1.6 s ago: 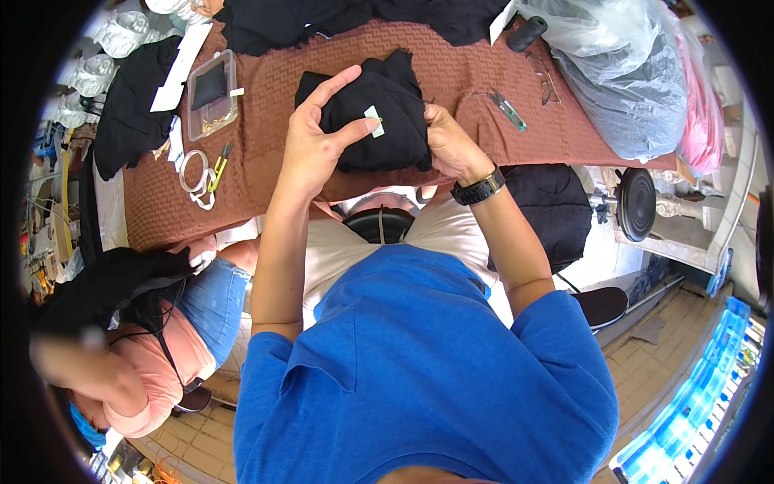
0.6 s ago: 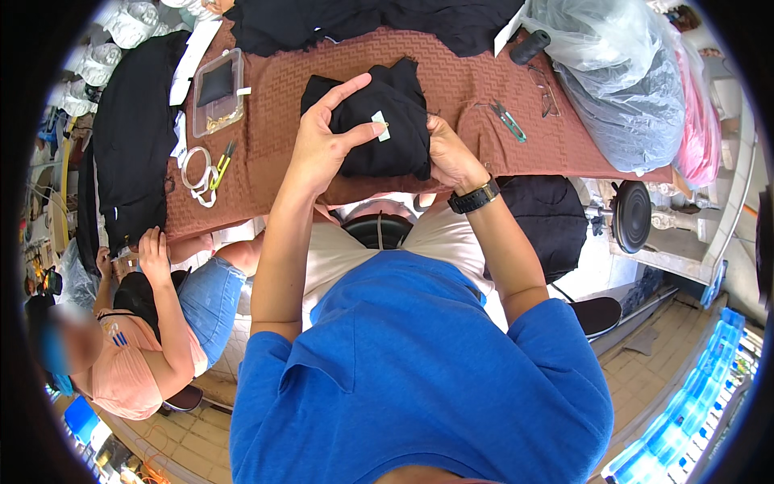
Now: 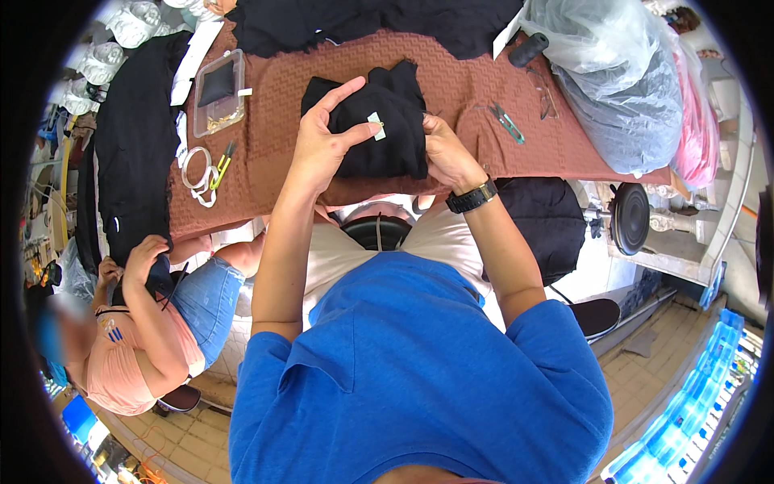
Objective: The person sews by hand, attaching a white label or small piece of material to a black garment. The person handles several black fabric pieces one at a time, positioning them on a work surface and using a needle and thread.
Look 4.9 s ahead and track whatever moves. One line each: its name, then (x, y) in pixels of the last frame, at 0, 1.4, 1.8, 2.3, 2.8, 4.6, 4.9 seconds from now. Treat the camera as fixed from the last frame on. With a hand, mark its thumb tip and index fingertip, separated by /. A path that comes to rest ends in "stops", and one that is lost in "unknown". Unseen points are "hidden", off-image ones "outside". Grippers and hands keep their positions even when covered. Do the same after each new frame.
sewing needle with thread: hidden hidden (401, 105) (380, 105) (380, 104) stops
left hand: (379, 129)/(368, 82) (369, 111)/(352, 67) (379, 110)/(359, 61) (372, 112)/(353, 66) unknown

